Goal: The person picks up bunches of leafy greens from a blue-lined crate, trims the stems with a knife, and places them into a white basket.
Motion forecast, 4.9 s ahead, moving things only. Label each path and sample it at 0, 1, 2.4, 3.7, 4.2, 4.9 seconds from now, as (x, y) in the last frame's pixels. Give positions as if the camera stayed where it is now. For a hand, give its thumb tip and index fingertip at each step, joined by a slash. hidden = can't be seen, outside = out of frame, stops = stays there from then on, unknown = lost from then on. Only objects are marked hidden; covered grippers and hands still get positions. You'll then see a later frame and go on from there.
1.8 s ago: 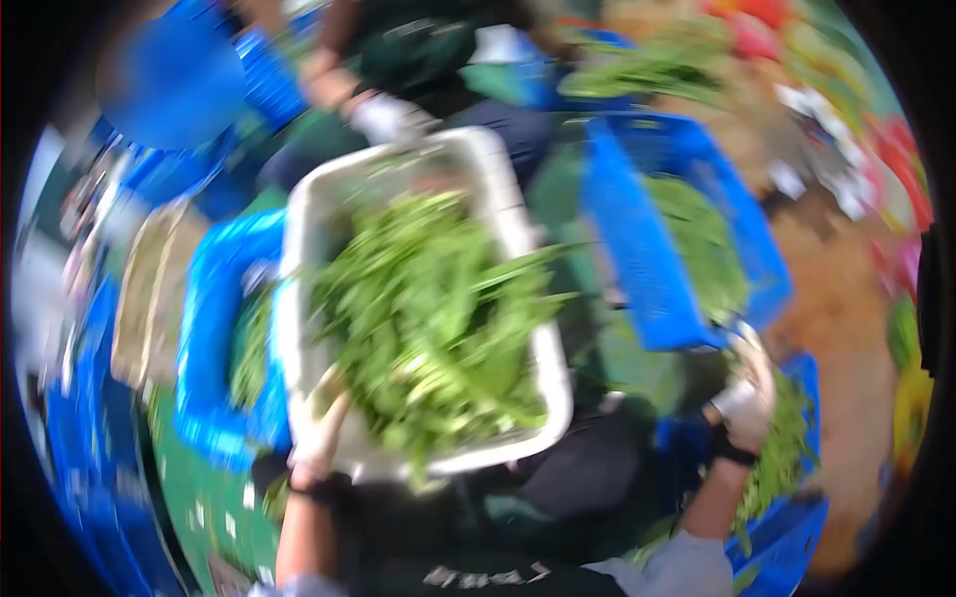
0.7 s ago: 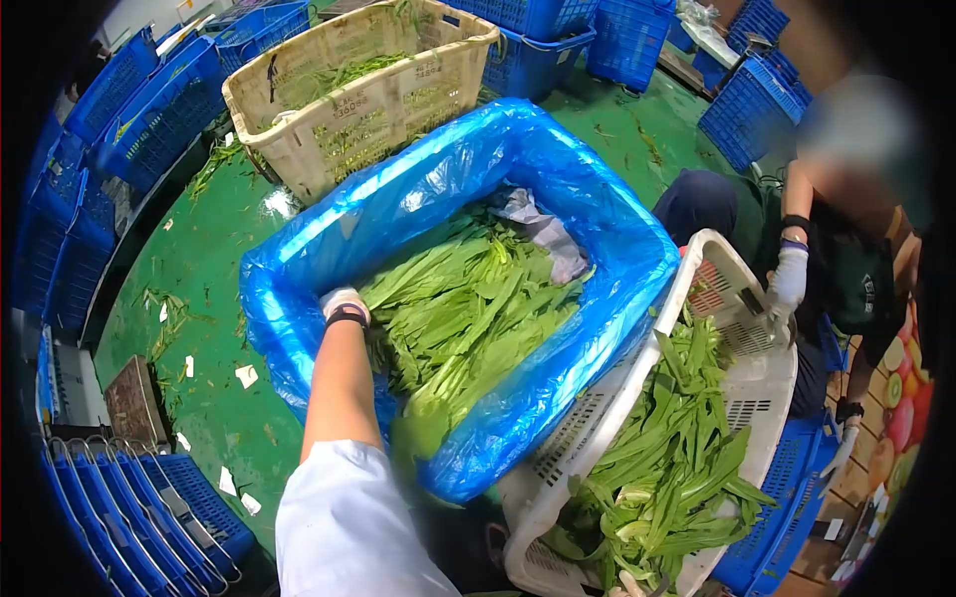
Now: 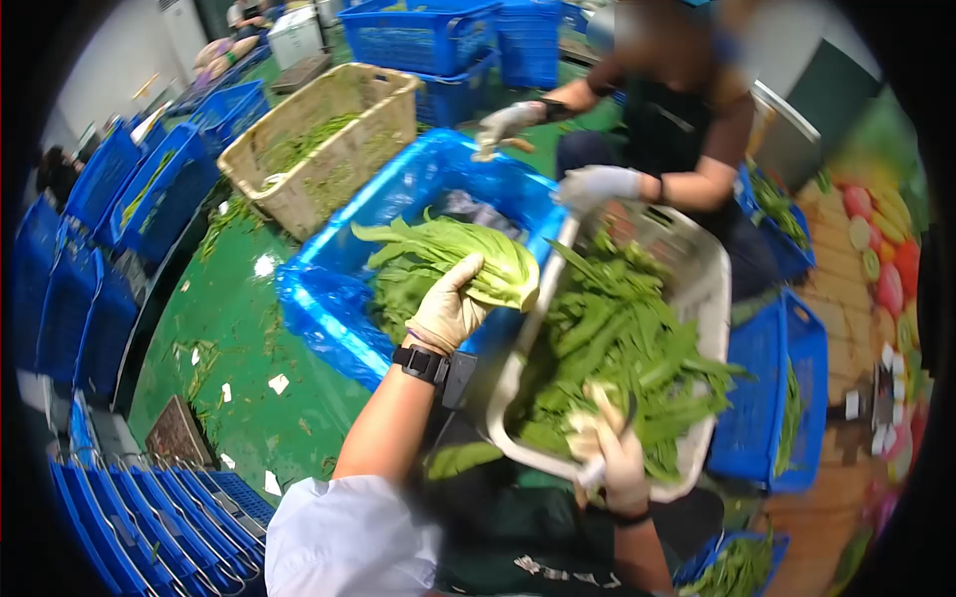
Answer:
curved knife with pale handle: (608, 445) (631, 465) (681, 491) hidden hidden (694, 462)
bunch of long-leaf lettuce: (463, 260) (608, 424) (662, 366) (669, 384) (669, 410) (689, 397)
left hand: (474, 259)/(494, 251) (624, 438)/(632, 418) (644, 450)/(658, 425) (651, 456)/(648, 412) (639, 453)/(645, 421) (643, 428)/(598, 384)
right hand: (599, 433)/(589, 420) (628, 441)/(620, 438) (662, 474)/(674, 456) (664, 466)/(665, 452) (676, 455)/(676, 442) (675, 444)/(680, 431)

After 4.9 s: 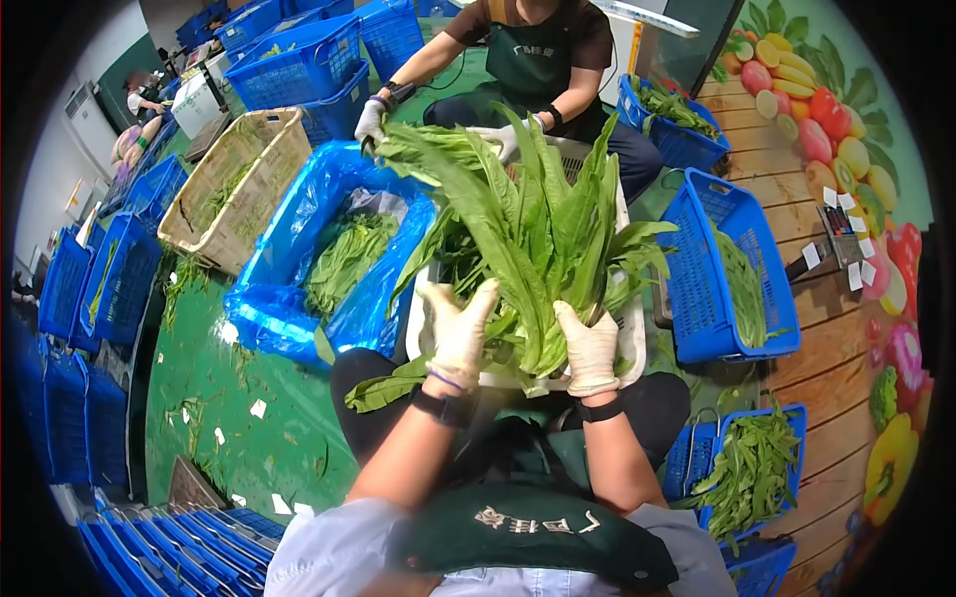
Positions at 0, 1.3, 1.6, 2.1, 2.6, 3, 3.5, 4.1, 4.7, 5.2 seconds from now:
curved knife with pale handle: (590, 319) (541, 386) (573, 338) (606, 349) (639, 360) (546, 358) (607, 296) (580, 365) (598, 365) (648, 380)
bunch of long-leaf lettuce: (541, 254) (466, 281) (460, 268) (456, 285) (442, 289) (460, 270) (453, 257) (530, 250) (516, 275) (550, 302)
left hand: (491, 286)/(446, 266) (453, 280)/(491, 271) (472, 282)/(494, 276) (443, 286)/(466, 275) (443, 286)/(456, 276) (462, 282)/(478, 275) (468, 286)/(470, 274) (467, 256)/(453, 226) (405, 267)/(379, 237) (414, 242)/(415, 228)
right hand: (557, 305)/(561, 295) (513, 380)/(512, 368) (546, 333)/(575, 288) (526, 416)/(516, 403) (660, 314)/(651, 301) (521, 355)/(518, 335) (572, 320)/(591, 272) (579, 324)/(573, 301) (589, 348)/(587, 312) (650, 358)/(649, 331)

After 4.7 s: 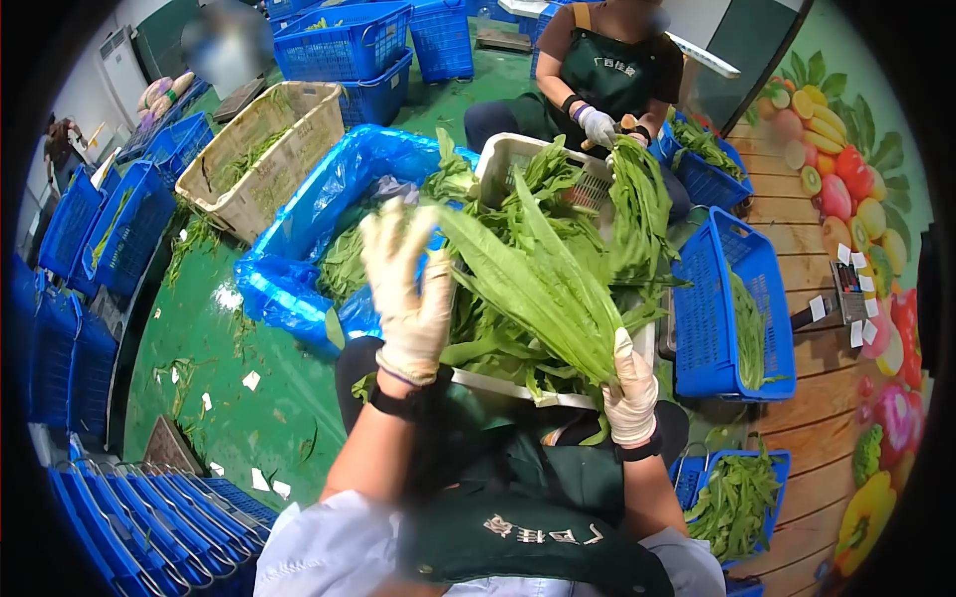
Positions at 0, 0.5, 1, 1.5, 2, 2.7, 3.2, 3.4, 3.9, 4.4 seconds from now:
curved knife with pale handle: (615, 385) (660, 406) (831, 356) (783, 395) (758, 374) (757, 356) (713, 356) (616, 397) (564, 377) (561, 374)
bunch of long-leaf lettuce: (541, 287) (570, 318) (827, 287) (745, 326) stops
left hand: (452, 262)/(430, 227) (453, 238)/(455, 225) (493, 311)/(491, 301) (567, 312)/(556, 306) (529, 301)/(525, 296) (589, 396)/(589, 381) (561, 273)/(541, 262) (411, 237)/(403, 237) (374, 280)/(331, 267) (389, 273)/(361, 281)
right hand: (608, 368)/(613, 333) (664, 385)/(668, 359) (831, 336)/(844, 334) (787, 372)/(792, 372) (755, 361)/(740, 349) (764, 329)/(753, 320) (706, 334)/(692, 327) (608, 364)/(594, 351) (546, 374)/(544, 378) (545, 369)/(539, 368)

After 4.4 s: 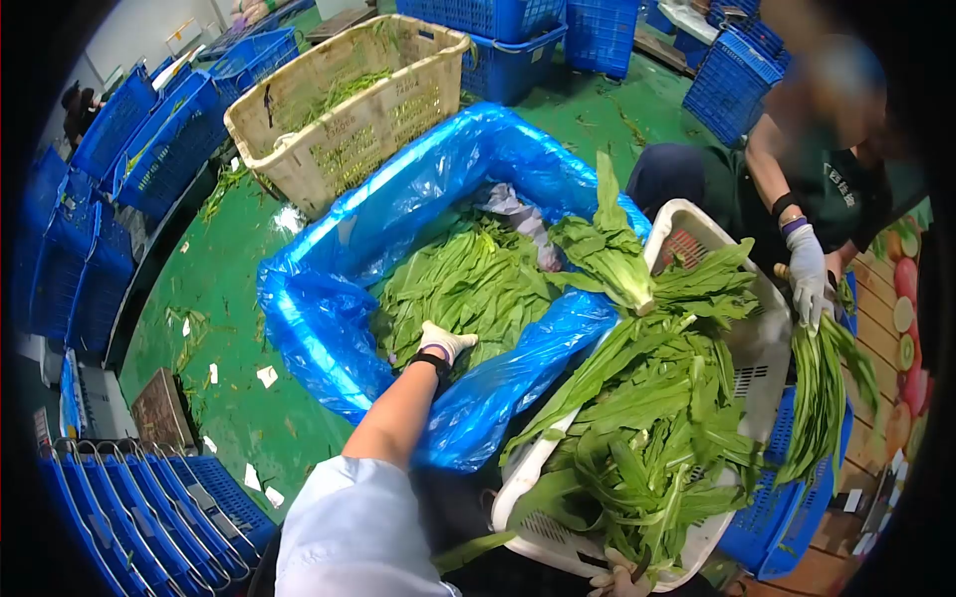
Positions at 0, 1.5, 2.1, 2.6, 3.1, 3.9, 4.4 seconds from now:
curved knife with pale handle: (633, 576) hidden hidden hidden hidden outside (709, 591)
bunch of long-leaf lettuce: (456, 306) (467, 449) outside outside outside (797, 531) (737, 485)
left hand: (474, 338)/(433, 327) (485, 546)/(559, 474) unknown
right hand: (622, 566)/(614, 554) (614, 568)/(604, 566) outside outside outside outside (688, 591)/(695, 588)

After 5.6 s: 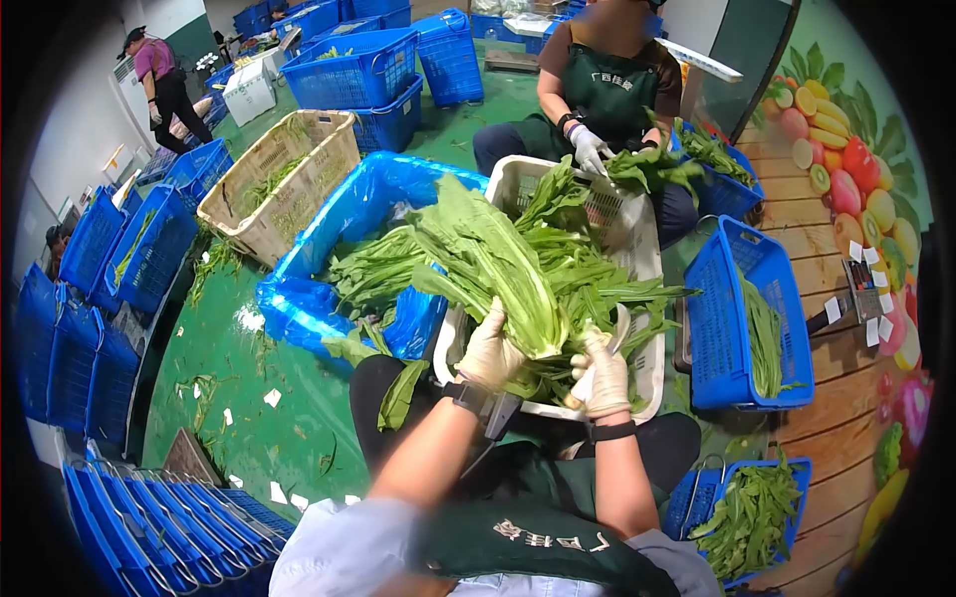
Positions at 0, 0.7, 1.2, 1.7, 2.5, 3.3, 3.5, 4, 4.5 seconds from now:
curved knife with pale handle: (602, 358) (607, 322) (643, 281) (641, 285) hidden (577, 339) (552, 371) (558, 352) (564, 347)
bunch of long-leaf lettuce: (493, 269) (471, 250) (480, 251) (481, 264) (457, 275) (453, 278) (459, 269) (472, 262) (468, 260)
left hand: (498, 299)/(522, 289) (517, 310)/(516, 295) (514, 319)/(504, 300) (511, 328)/(508, 306) (452, 297)/(471, 283) (461, 305)/(477, 288) (474, 312)/(487, 289) (475, 299)/(504, 281) (454, 291)/(493, 275)
right hand: (587, 335)/(591, 328) (577, 322)/(584, 298) (617, 255)/(609, 247) (624, 272)/(630, 251) (812, 196)/(801, 185) (573, 303)/(568, 314) (537, 350)/(532, 337) (532, 364)/(554, 323) (537, 357)/(551, 346)

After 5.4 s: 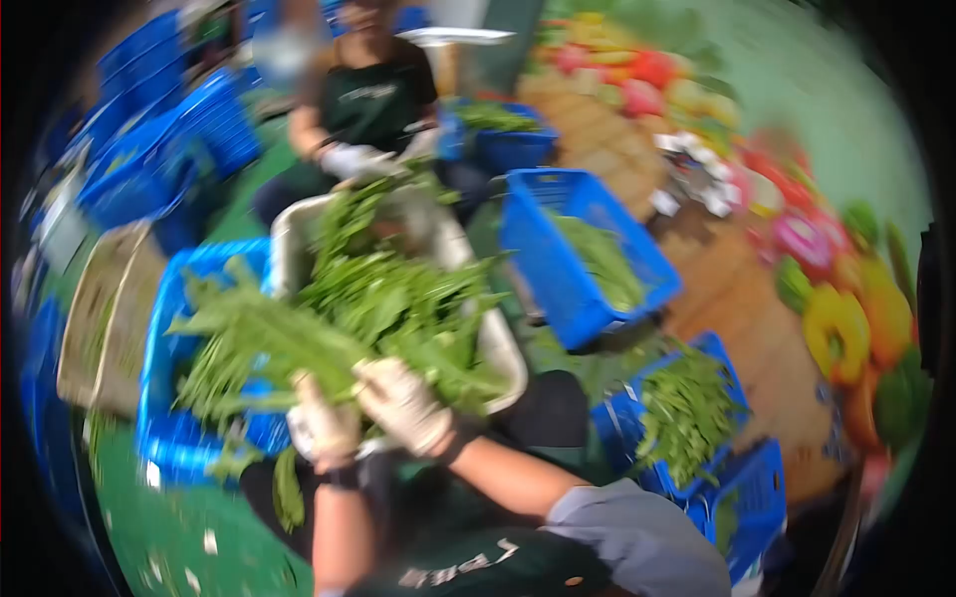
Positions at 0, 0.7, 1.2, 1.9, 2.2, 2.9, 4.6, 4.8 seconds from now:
curved knife with pale handle: hidden (437, 391) (434, 381) (394, 406) (430, 388) (434, 375) (414, 388) (382, 407)
bunch of long-leaf lettuce: (287, 336) (370, 312) (348, 325) (304, 336) (289, 357) (283, 350) (281, 395) (287, 390)
left hand: (317, 380)/(320, 367) (339, 374)/(340, 353) (343, 370)/(334, 353) (296, 374)/(294, 367) (298, 380)/(295, 367) (292, 377)/(282, 361) (293, 388)/(318, 352) (299, 388)/(330, 355)
right hand: (363, 389)/(368, 375) (411, 357)/(403, 347) (407, 348)/(415, 333) (379, 361)/(383, 365) (406, 361)/(408, 357) (399, 367)/(412, 346) (383, 404)/(389, 368) (370, 414)/(370, 395)

